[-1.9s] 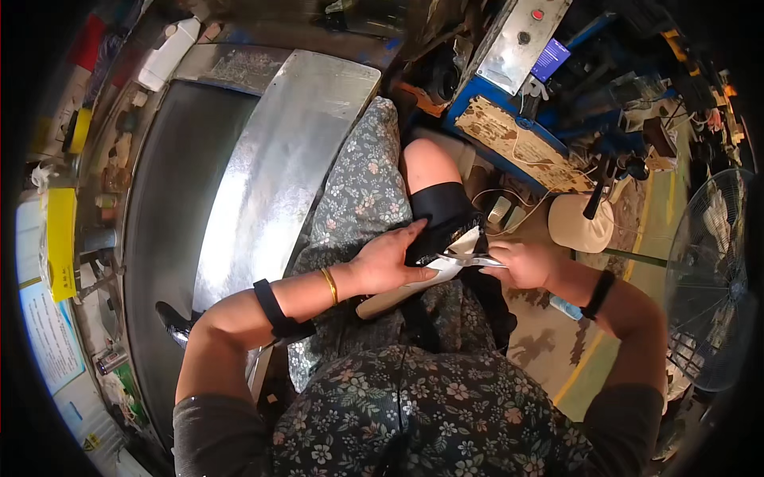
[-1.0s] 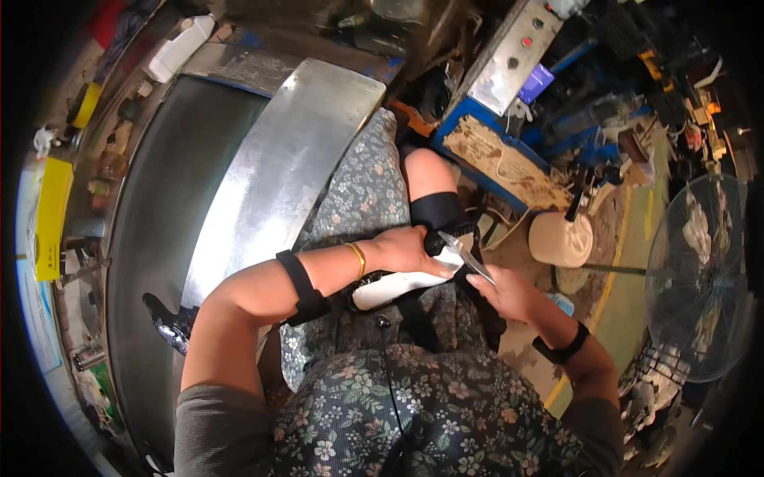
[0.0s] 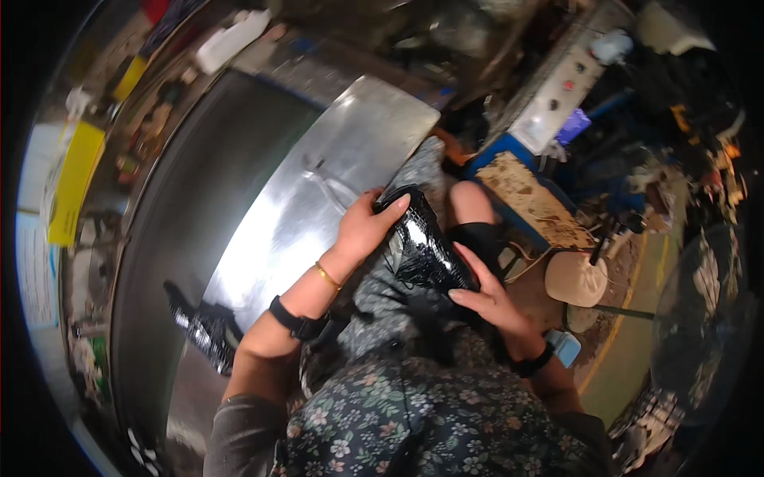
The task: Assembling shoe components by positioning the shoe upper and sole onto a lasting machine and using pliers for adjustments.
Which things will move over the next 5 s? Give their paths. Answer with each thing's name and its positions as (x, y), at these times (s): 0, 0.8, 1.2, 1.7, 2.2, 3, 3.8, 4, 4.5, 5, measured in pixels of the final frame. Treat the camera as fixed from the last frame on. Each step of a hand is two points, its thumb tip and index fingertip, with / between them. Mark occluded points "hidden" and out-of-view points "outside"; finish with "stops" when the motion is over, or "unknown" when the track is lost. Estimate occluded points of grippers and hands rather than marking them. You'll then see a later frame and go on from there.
black shoe with white insole: (424, 244) (683, 154) (683, 161) hidden hidden hidden hidden hidden (679, 177) (679, 177)
black shoe with white insole: (203, 329) (203, 329) (203, 329) (203, 329) (201, 309) (423, 275) (412, 259) (421, 250) (426, 248) (427, 259)
left hand: (400, 203)/(385, 195) (407, 291)/(408, 275) (410, 293)/(412, 278) (265, 293)/(253, 284) (207, 284)/(184, 268) (415, 181)/(430, 188) (407, 222)/(402, 200) (413, 216)/(406, 194) (393, 198)/(393, 199) (427, 240)/(398, 203)
right hand: (456, 289)/(454, 248) (659, 171)/(675, 156) (651, 170)/(673, 156) unknown

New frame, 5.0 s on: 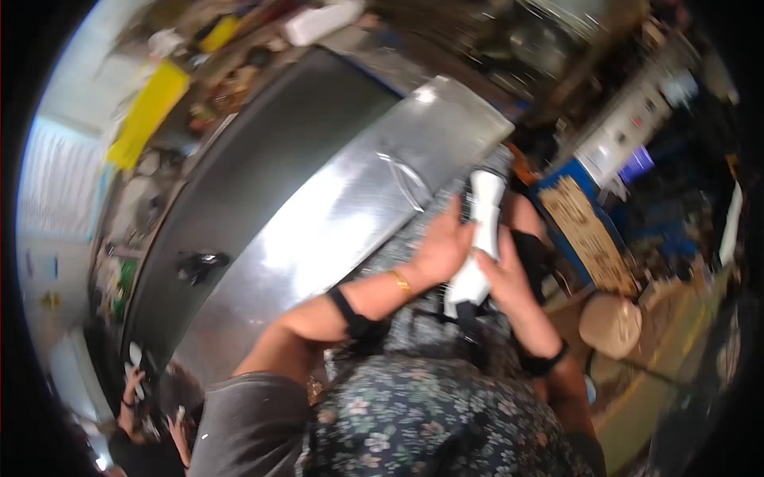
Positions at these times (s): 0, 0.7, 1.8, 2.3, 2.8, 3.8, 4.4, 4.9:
metal lasting pliers: (405, 179) (405, 179) (545, 339) (513, 324) (501, 298) (499, 296) (498, 294) (417, 164)
black shoe with white insole: (476, 244) (452, 298) (526, 335) (529, 348) (538, 299) (506, 298) (509, 293) (490, 295)
left hand: (479, 236)/(459, 196) (488, 297)/(502, 279) (484, 292)/(494, 292) (491, 298)/(494, 296) (475, 281)/(494, 262) (475, 268)/(483, 268) (451, 272)/(465, 271) (446, 243)/(457, 235)
right hand: (475, 252)/(485, 222) (517, 270)/(512, 268) (518, 360)/(506, 351) (504, 333)/(502, 345) (503, 311)/(506, 313) (658, 418)/(654, 412) (492, 312)/(495, 312) (414, 201)/(423, 195)

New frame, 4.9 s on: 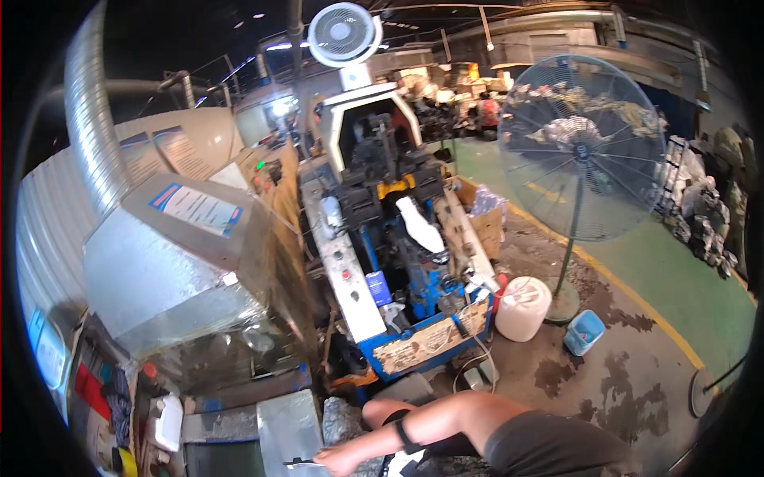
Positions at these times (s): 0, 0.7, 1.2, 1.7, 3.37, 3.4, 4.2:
metal lasting pliers: (304, 463) outside outside stops
black shoe with white insole: (421, 229) (421, 229) (421, 229) hidden outside outside (244, 379)
black shoe with white insole: (403, 463) (350, 446) (374, 465) outside outside outside outside
left hand: (362, 474)/(365, 464) (300, 425)/(311, 418) (328, 440)/(336, 445) outside/(316, 471) (316, 469)/(325, 458) (345, 476)/(340, 465) outside
right hand: outside/(328, 471) (374, 450)/(379, 448) (334, 436)/(337, 435) (311, 476)/outside (379, 446)/(357, 438) (382, 453)/(365, 450) (301, 455)/(290, 447)

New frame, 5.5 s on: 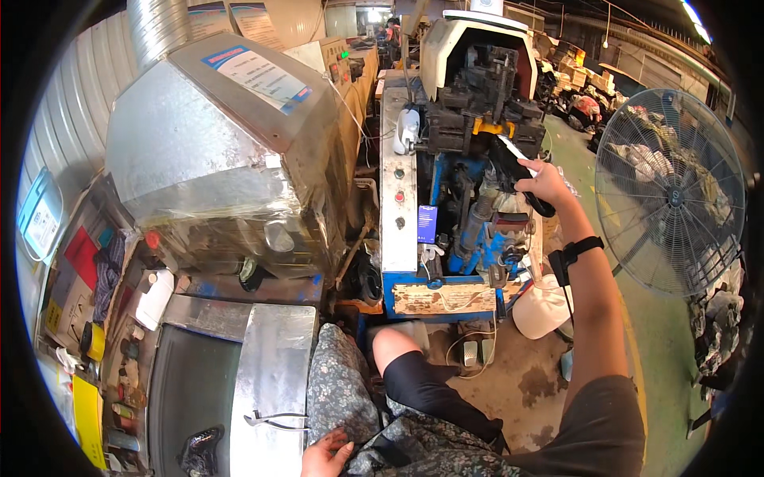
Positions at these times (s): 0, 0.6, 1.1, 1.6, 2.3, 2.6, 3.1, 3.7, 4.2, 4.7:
black shoe with white insole: (522, 174) (510, 177) (498, 151) (504, 165) (512, 187) stops
black shoe with white insole: (201, 452) (201, 452) (201, 452) (205, 438) (222, 428) (323, 430) (338, 430) (344, 428) (344, 419) (331, 424)
left hand: (351, 446)/(345, 436) (367, 442)/(361, 431) (315, 432)/(312, 427) (202, 423)/(210, 435) (238, 454)/(243, 443) (300, 418)/(314, 422) (315, 391)/(319, 379) (334, 400)/(324, 385) (316, 389)/(319, 373) (329, 407)/(320, 406)
right hand: (517, 190)/(516, 165) (502, 200)/(508, 172) (507, 176)/(508, 153) unknown

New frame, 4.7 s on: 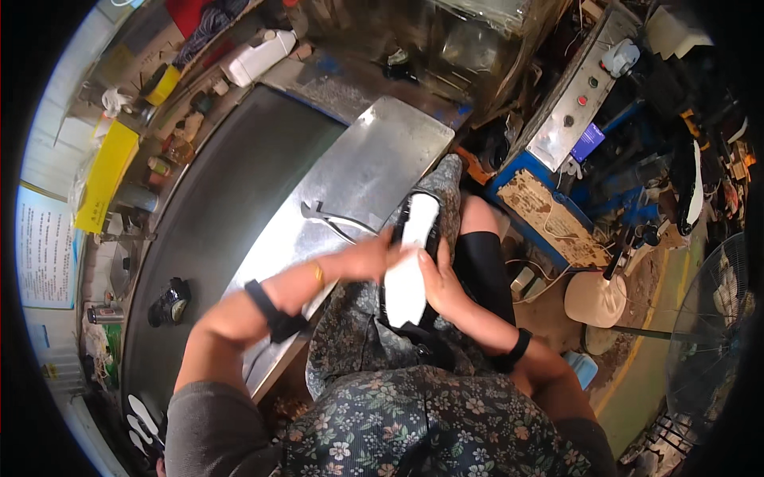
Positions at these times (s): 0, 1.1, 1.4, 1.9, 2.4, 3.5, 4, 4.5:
metal lasting pliers: (335, 222) (467, 281) (465, 300) (443, 295) (455, 314) (390, 153) (373, 170) (373, 170)
black shoe with white insole: (690, 185) (690, 185) (690, 185) (690, 185) (690, 185) (690, 185) (691, 162) (611, 167)
black shoe with white insole: (411, 262) (414, 287) (419, 284) (427, 268) (430, 296) (321, 207) (327, 207) (327, 207)
left hand: (419, 241)/(400, 234) (412, 290)/(388, 290) (408, 283)/(392, 291) (408, 314)/(403, 276) (432, 281)/(431, 287) (336, 258)/(341, 232) (346, 287)/(356, 268) (435, 226)/(441, 209)
right hand: (419, 251)/(438, 236) (482, 310)/(483, 320) (499, 330)/(480, 324) (458, 323)/(470, 314) (471, 339)/(487, 334) (394, 182)/(395, 166) (668, 168)/(680, 155) (589, 223)/(637, 202)

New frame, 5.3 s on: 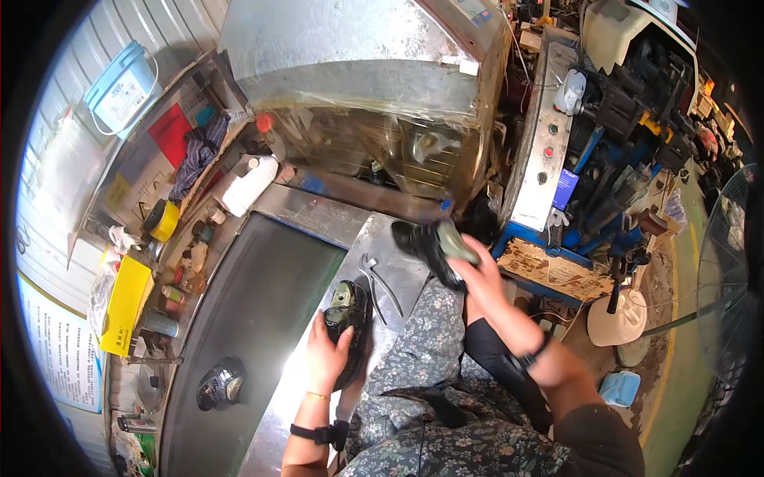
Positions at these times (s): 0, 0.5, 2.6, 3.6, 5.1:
black shoe with white insole: (434, 249) (410, 187) stops
black shoe with white insole: (344, 330) (420, 313) hidden (675, 165) (675, 165)
black shoe with white insole: (220, 384) (220, 384) (228, 366) (401, 348) (465, 370)
left hand: (344, 331)/(316, 312) (398, 329)/(392, 305) (236, 388)/(212, 377) (387, 367)/(384, 341) (430, 335)/(412, 302)
right hand: (454, 266)/(460, 242) (439, 337)/(439, 286) unknown

